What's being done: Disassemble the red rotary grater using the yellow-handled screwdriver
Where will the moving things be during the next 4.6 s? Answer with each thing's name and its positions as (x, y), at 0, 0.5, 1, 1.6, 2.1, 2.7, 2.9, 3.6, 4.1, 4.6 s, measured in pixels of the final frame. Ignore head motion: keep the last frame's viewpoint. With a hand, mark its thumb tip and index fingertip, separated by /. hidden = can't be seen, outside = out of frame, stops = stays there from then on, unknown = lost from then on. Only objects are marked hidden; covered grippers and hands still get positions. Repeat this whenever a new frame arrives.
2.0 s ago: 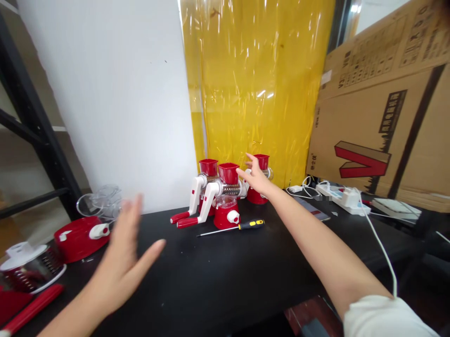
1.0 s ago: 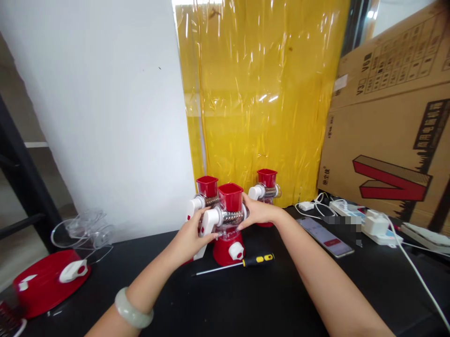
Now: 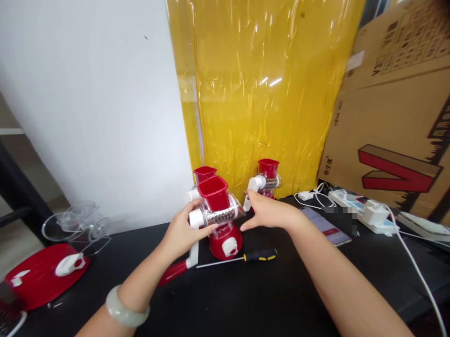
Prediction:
yellow and black screwdriver: (245, 257) (250, 269) (294, 256) (279, 244) (278, 269) stops
red food pusher: (214, 194) (207, 191) (202, 189) (209, 219) (210, 230) (212, 229) (213, 232) (212, 232) (212, 220) (230, 191)
white crank with red grip: (192, 256) (177, 256) (159, 257) (160, 303) (161, 299) (160, 304) (163, 301) stops
perforated metal grater drum: (219, 214) (212, 215) (204, 218) (216, 248) (216, 251) (214, 258) (216, 255) (215, 254) stops
clear plastic grater housing: (220, 218) (212, 218) (204, 221) (214, 252) (214, 253) (212, 261) (213, 258) (213, 256) (214, 254) (215, 247)
red grater base with white knob: (226, 242) (216, 249) (205, 256) (214, 288) stops
left hand: (215, 223)/(205, 201) (203, 223)/(195, 204) (194, 226)/(189, 202) (208, 258)/(202, 225) (203, 262)/(200, 223) (201, 268)/(205, 212) (199, 266)/(202, 233) (199, 265)/(204, 226) (199, 265)/(204, 238) (199, 265)/(206, 224)
right hand: (241, 232)/(239, 201) (267, 280)/(261, 269) (313, 258)/(311, 262) (293, 254)/(288, 247) (216, 207)/(208, 202) (208, 227)/(213, 233) (208, 228)/(208, 223) (206, 227)/(211, 233) (209, 210)/(213, 213) (236, 175)/(234, 181)

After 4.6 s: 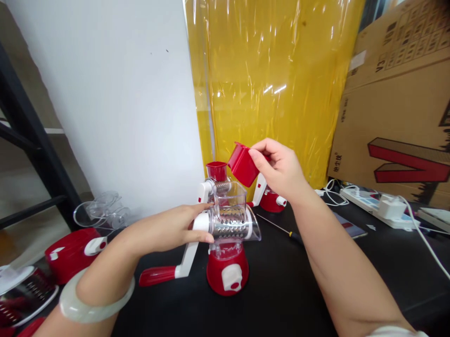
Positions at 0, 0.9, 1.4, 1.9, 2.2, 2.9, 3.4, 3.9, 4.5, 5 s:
red food pusher: (244, 166) (255, 211) (256, 218) (255, 216) (254, 215) (255, 213) (252, 207) (253, 210) (255, 214) (252, 204)
right hand: (249, 152)/(247, 160) (244, 201)/(251, 203) (243, 214)/(244, 209) unknown

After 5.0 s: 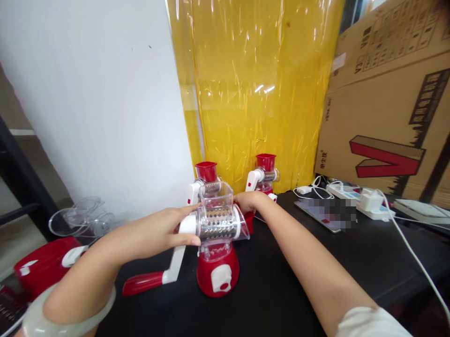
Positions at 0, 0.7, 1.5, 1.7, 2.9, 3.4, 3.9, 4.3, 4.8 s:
red food pusher: (241, 204) (238, 191) (238, 200) stops
white crank with red grip: (172, 271) (174, 271) (171, 272) (171, 271) (185, 232) stops
left hand: (202, 239)/(208, 208) (197, 238)/(205, 204) (201, 239)/(207, 207) (202, 239)/(210, 212) (192, 227)/(193, 221) (192, 228)/(192, 220) stops

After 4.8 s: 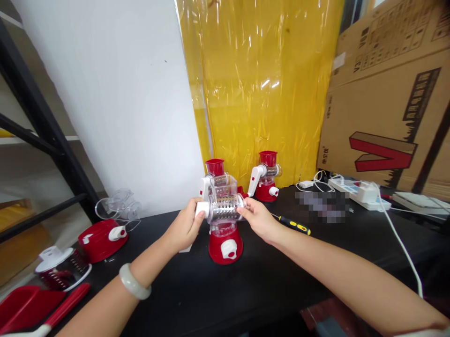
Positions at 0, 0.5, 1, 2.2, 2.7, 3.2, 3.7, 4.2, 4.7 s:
white crank with red grip: (201, 213) (201, 212) (200, 213) (174, 233) (182, 235) (196, 225) (202, 224) (201, 227) (200, 227)
perforated metal grater drum: (226, 207) (225, 207) (225, 206) (237, 202) (249, 202) (270, 195) (266, 200) (250, 204) (249, 206)
clear plastic grater housing: (225, 205) (225, 205) (224, 205) (235, 198) stops
left hand: (203, 211)/(205, 206) (201, 210)/(204, 209) (202, 211)/(204, 209) (166, 198)/(177, 199) (186, 226)/(188, 203) (198, 229)/(199, 218) (199, 228)/(206, 218) (196, 231)/(202, 221) (195, 230)/(200, 223)
right hand: (233, 208)/(239, 210) (233, 208)/(240, 210) (232, 208)/(241, 211) (245, 202)/(252, 204) (263, 196)/(265, 204) (277, 182)/(281, 188) (268, 188)/(270, 187) (249, 192)/(252, 190) (244, 196)/(246, 193)

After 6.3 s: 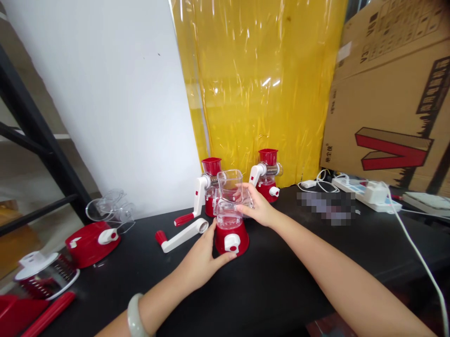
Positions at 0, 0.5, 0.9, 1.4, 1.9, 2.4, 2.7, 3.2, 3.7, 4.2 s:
clear plastic grater housing: (231, 198) (231, 200) (225, 201) (228, 202) (232, 196) (239, 197) (232, 209) (230, 217) (229, 217) (224, 220)
red grater base with white knob: (231, 241) (231, 241) (229, 242) (228, 241) (226, 242) (158, 186) (179, 202) (185, 205) stops
left hand: (231, 251)/(221, 218) (236, 258)/(222, 222) (239, 257)/(217, 231) (235, 256)/(217, 225) (232, 258)/(214, 229) (173, 195)/(136, 176) (189, 211)/(169, 189) (192, 215)/(179, 194) (183, 218)/(174, 190) (210, 250)/(214, 232)
right hand: (235, 209)/(236, 188) (234, 208)/(238, 194) (229, 208)/(237, 197) (238, 211)/(233, 191) (245, 191)/(243, 184) (250, 183)/(245, 184) (241, 194)/(237, 196) (237, 199)/(234, 200) (237, 198)/(234, 201) (232, 197)/(224, 216)

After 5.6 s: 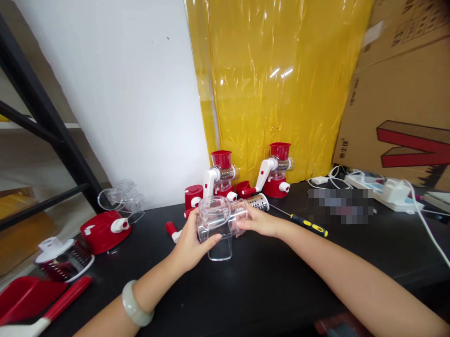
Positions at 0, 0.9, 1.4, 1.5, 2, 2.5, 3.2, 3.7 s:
yellow and black screwdriver: (292, 216) (294, 216) (294, 216) (293, 216) (354, 216) (295, 240) (273, 221) (249, 207)
clear plastic grater housing: (219, 225) (222, 226) (221, 222) (220, 220) (219, 222) (200, 230) (199, 235) (190, 235)
left hand: (219, 233)/(208, 210) (218, 237)/(214, 213) (218, 232)/(212, 209) (218, 232)/(211, 209) (212, 234)/(212, 205) (198, 245)/(197, 217) (200, 247)/(203, 218) (197, 239)/(198, 213)
right hand: (235, 226)/(230, 213) (248, 244)/(232, 195) (307, 226)/(307, 215) (302, 226)/(303, 219) (373, 243)/(375, 230) (321, 252)/(314, 241) (292, 224)/(285, 217) (264, 203)/(261, 199)

